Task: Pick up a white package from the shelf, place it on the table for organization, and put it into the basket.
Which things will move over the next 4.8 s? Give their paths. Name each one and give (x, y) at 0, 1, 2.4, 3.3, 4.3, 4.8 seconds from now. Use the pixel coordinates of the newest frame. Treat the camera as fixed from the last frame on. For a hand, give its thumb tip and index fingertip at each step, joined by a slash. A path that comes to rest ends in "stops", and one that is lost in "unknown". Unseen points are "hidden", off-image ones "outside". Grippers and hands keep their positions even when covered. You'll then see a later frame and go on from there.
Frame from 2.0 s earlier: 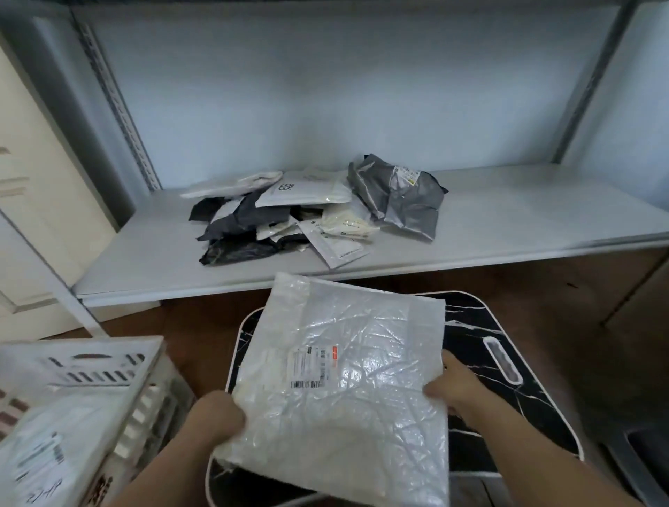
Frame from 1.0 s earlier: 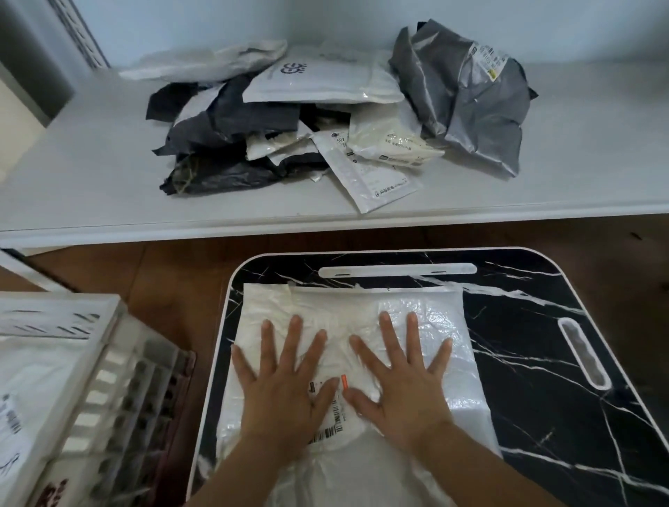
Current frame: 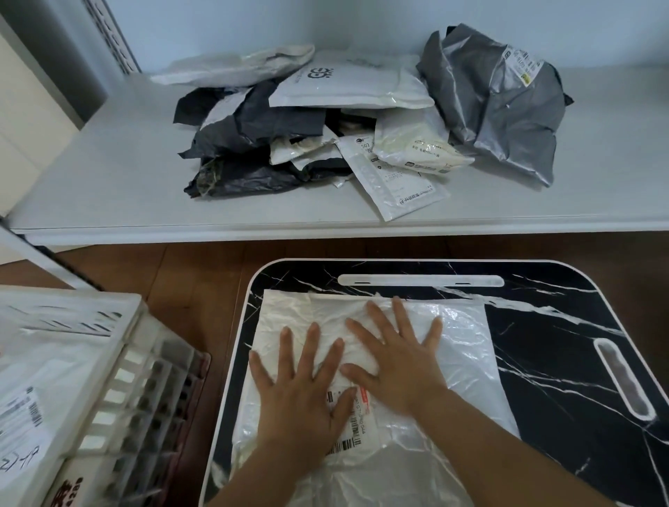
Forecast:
large glossy white bubble mailer: (371, 402) (379, 440) (336, 407) (353, 411) (346, 416) (352, 404)
left hand: (351, 385)/(335, 345) (352, 418)/(335, 362) (382, 453)/(373, 432) (370, 432)/(351, 377) (348, 407)/(337, 371) (334, 370)/(315, 313)
right hand: (342, 366)/(349, 312) outside/(413, 399) (404, 428)/(416, 368) (370, 452)/(378, 396) (432, 403)/(446, 348) (335, 361)/(341, 313)

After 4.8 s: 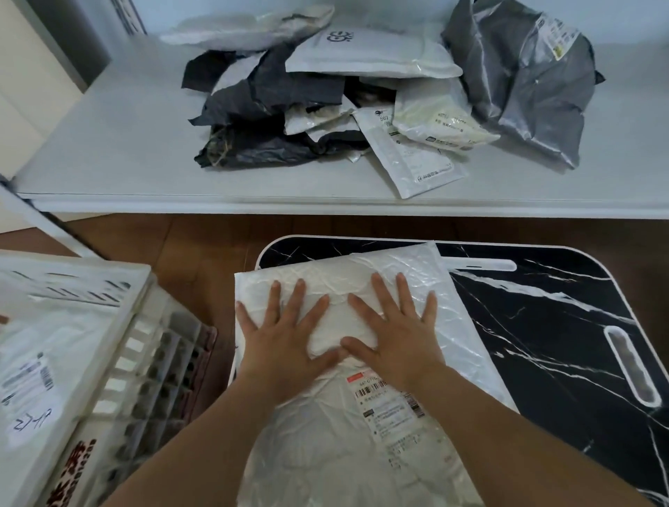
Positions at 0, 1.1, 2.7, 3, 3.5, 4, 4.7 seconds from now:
large glossy white bubble mailer: (361, 382) (372, 390) outside outside outside (34, 406) (34, 406)
left hand: (344, 347)/(325, 291) (273, 379)/(244, 374) outside (4, 505)/outside outside/(24, 474) (41, 347)/(31, 318) (432, 110)/(402, 75)
right hand: (344, 339)/(351, 292) (477, 385)/(478, 373) outside outside outside/(15, 401) (73, 386)/(111, 331) (462, 261)/(478, 239)

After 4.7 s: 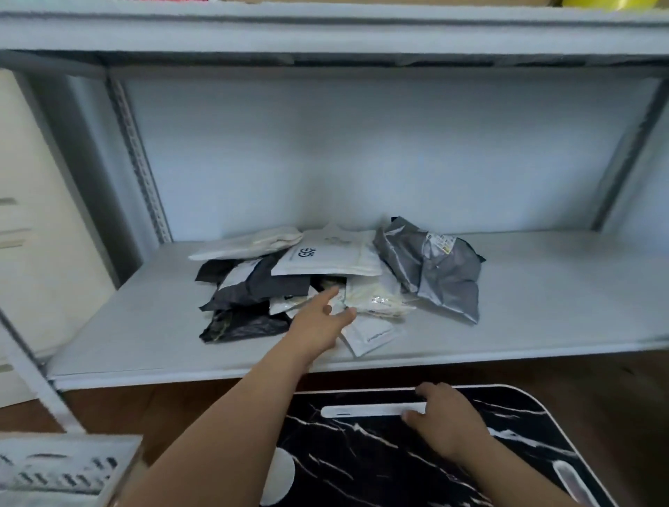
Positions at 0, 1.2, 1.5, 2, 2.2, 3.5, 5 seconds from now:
white mailer with black logo: (330, 255) (342, 347) outside outside outside outside (355, 504)
left hand: (357, 307)/(340, 284) (231, 333)/(239, 313) outside outside/(311, 458) outside/(329, 477) outside/(330, 493) outside/(311, 485)
right hand: (401, 407)/(414, 387) (532, 379)/(452, 398) (461, 494)/(479, 503) outside/(377, 472) outside/(354, 485) outside/(352, 501) outside/(419, 491)

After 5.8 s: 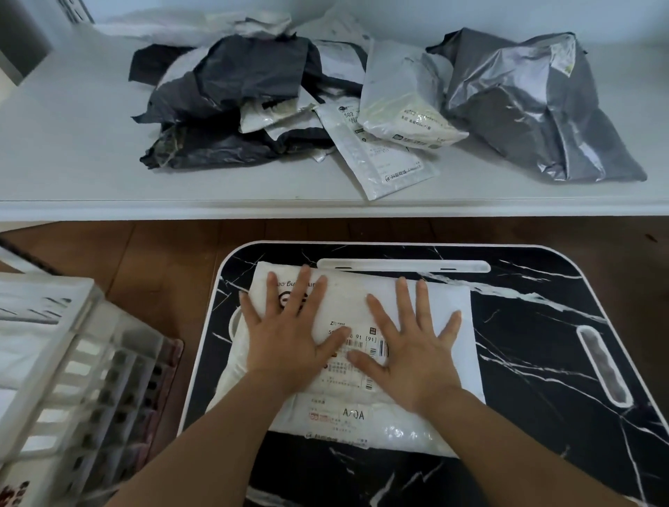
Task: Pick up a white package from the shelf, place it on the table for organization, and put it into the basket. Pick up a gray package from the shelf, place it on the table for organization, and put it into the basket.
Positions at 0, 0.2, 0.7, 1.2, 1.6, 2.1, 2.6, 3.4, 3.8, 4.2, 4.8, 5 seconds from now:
white mailer with black logo: (353, 358) (354, 348) (354, 353) (305, 282) (86, 274) (9, 377) (54, 379) (24, 381) outside stops
gray plastic package: (535, 105) (535, 105) (535, 105) (535, 105) (535, 105) (535, 105) (535, 105) (535, 105) (535, 105) (535, 105) (553, 95) (566, 139)
left hand: (345, 323)/(319, 271) (317, 325)/(289, 277) (267, 351)/(233, 342) (70, 291)/(91, 297) outside outside outside (55, 398)/(40, 363) (49, 284)/(47, 252) (309, 208)/(305, 166) (372, 217)/(360, 197) (403, 179)/(382, 191)
right hand: (350, 350)/(373, 292) (391, 357)/(428, 300) (435, 367)/(462, 371) (404, 337)/(412, 313) (56, 303)/(64, 279) outside outside/(14, 385) outside (192, 356)/(223, 307) (453, 262)/(474, 230) (534, 131)/(541, 108) (540, 186)/(549, 166)

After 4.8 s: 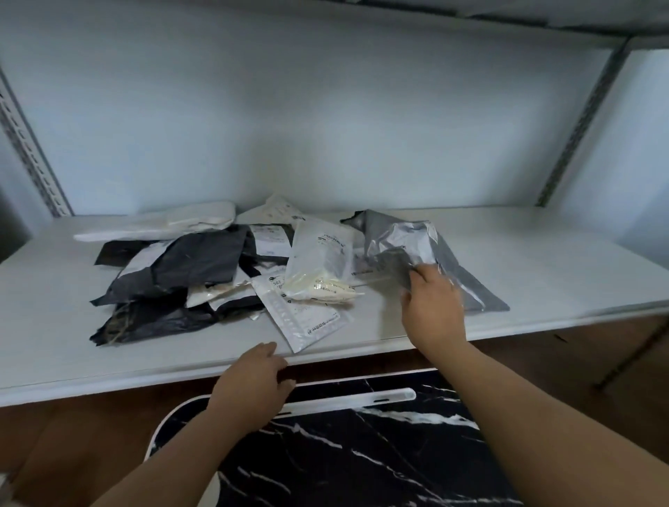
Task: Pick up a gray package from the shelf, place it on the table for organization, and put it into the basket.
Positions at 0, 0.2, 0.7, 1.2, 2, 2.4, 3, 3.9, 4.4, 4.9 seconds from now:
gray plastic package: (423, 259) (434, 295) outside outside outside outside outside outside outside outside
left hand: (297, 372)/(289, 352) (310, 346)/(299, 353) outside outside outside/(251, 449) outside/(252, 473) outside/(275, 459) outside/(278, 463) stops
right hand: (407, 293)/(409, 276) (409, 341)/(415, 324) outside outside outside/(306, 448) outside/(320, 469) (294, 503)/(306, 449) (291, 506)/(298, 447) (294, 493)/(299, 450) (292, 465)/(299, 414)

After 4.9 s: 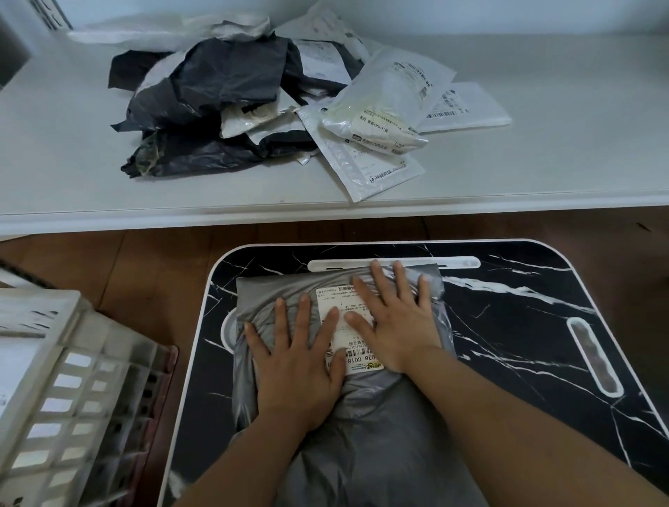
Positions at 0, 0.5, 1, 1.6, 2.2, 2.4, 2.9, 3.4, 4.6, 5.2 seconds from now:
gray plastic package: (350, 387) (351, 390) (349, 385) (347, 391) (349, 397) (349, 395) (346, 397) (342, 405) (337, 401) (343, 414)
left hand: (339, 349)/(329, 312) (339, 349)/(330, 312) (349, 332)/(350, 297) (295, 321)/(279, 277) (343, 443)/(334, 399) (339, 452)/(330, 400) (330, 468)/(317, 409) (300, 471)/(271, 407) (326, 421)/(309, 366) (311, 459)/(293, 371)
right hand: (348, 313)/(353, 269) (358, 331)/(371, 289) (348, 357)/(352, 325) (340, 353)/(348, 310) (355, 442)/(357, 398) (352, 446)/(357, 396) (350, 463)/(353, 404) (420, 452)/(480, 403) (334, 428)/(352, 366) outside/(433, 401)

